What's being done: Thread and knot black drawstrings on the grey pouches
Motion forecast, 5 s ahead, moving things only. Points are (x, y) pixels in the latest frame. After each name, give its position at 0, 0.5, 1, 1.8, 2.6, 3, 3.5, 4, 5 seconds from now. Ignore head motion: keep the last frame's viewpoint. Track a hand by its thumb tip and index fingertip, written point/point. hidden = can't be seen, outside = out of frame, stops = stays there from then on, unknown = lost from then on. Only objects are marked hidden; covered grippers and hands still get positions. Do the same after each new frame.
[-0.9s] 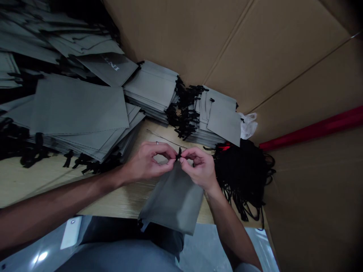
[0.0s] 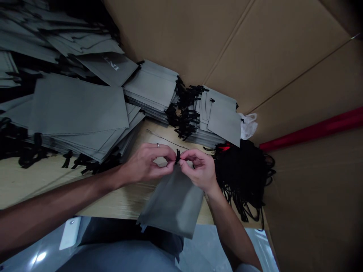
large grey drawstring pouch: (173, 200) (167, 203) (167, 204) (169, 199) (169, 199) (169, 199) (170, 200) (172, 201) (172, 202)
left hand: (173, 162)/(176, 163) (174, 161)/(177, 162) (173, 163)/(172, 165) (178, 162)/(179, 154) (179, 157)/(178, 154) (174, 160)/(177, 160) (174, 159)/(176, 159) (174, 160)/(174, 160) (173, 160)/(174, 162)

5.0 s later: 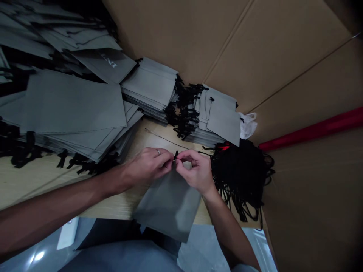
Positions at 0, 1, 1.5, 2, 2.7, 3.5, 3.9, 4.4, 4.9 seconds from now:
large grey drawstring pouch: (170, 202) (182, 194) (180, 192) (174, 196) (173, 199) (169, 207) (160, 211) (162, 209) (165, 204)
left hand: (172, 160)/(172, 161) (174, 162)/(174, 158) (179, 158)/(179, 157) (179, 159)/(178, 161) (180, 162)/(177, 165) (179, 176)/(169, 178) (175, 181)/(159, 178) (179, 175)/(164, 177) (177, 161)/(177, 160)
right hand: (176, 162)/(176, 159) (180, 160)/(180, 158) (180, 157)/(180, 156) (178, 155)/(179, 153) (175, 163)/(176, 153) (175, 167)/(174, 163) (178, 169)/(178, 166) (181, 163)/(181, 158) (181, 160)/(183, 157)

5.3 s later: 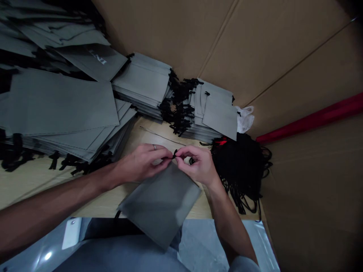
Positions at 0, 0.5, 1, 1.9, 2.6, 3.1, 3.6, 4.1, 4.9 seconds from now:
large grey drawstring pouch: (162, 202) (163, 201) (162, 199) (156, 203) (155, 197) (154, 198) (150, 204) (155, 199) (155, 201)
left hand: (169, 160)/(172, 160) (168, 161)/(168, 161) (168, 163)/(167, 158) (174, 165)/(162, 173) (173, 163)/(163, 170) (170, 157)/(175, 157) (167, 159)/(170, 162) (170, 161)/(169, 159) (174, 165)/(166, 174)

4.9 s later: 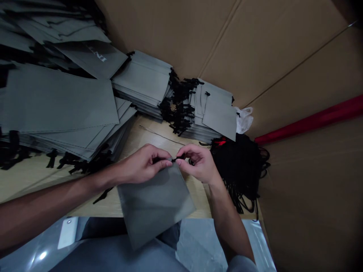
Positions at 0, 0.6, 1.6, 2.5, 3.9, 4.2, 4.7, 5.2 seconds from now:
large grey drawstring pouch: (154, 200) (152, 204) (147, 200) (143, 198) (130, 201) (128, 199) (124, 212) (125, 206)
left hand: (174, 164)/(165, 173) (174, 165)/(159, 172) (160, 149)/(161, 145) (159, 149)/(162, 145) (154, 154)/(163, 154) (157, 161)/(158, 165) (154, 171)/(153, 168) (151, 162)/(150, 163)
right hand: (175, 162)/(176, 158) (181, 164)/(180, 153) (170, 163)/(169, 160) (173, 163)/(173, 161) (169, 161)/(169, 160) (172, 161)/(172, 159) (176, 171)/(179, 162) (175, 167)/(175, 156)

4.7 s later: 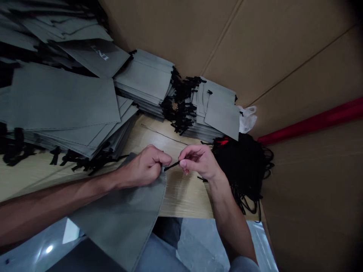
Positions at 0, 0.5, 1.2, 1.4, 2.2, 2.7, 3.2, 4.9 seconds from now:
large grey drawstring pouch: (124, 210) (125, 204) (126, 204) (127, 205) (108, 195) (108, 208) (118, 216) (33, 83)
left hand: (155, 170)/(153, 167) (152, 161)/(151, 162) (154, 164)/(151, 162) (155, 165)/(151, 163) (165, 154)/(156, 154) (157, 161)/(152, 160) (154, 174)/(151, 170) (171, 160)/(164, 172)
right hand: (177, 170)/(180, 161) (176, 166)/(175, 155) (178, 155)/(173, 156) (177, 154)/(174, 155) (177, 162)/(170, 150) (172, 157)/(171, 161) (172, 157)/(178, 168) (72, 24)/(82, 42)

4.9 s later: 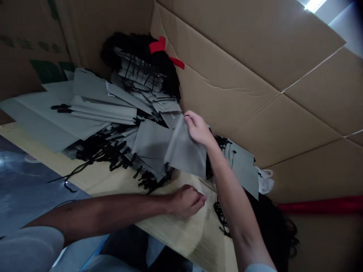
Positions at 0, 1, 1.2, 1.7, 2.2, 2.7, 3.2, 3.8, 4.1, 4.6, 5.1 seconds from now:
large grey drawstring pouch: (186, 150) (152, 142) stops
small grey drawstring pouch: (195, 130) (195, 130) (195, 130) (191, 127) (195, 137) (195, 173) (204, 194) (198, 207) (199, 207) (192, 208) (190, 210)
left hand: (205, 200)/(197, 209) (205, 206)/(209, 208) unknown
right hand: (185, 117)/(184, 122) (161, 118)/(157, 115) unknown

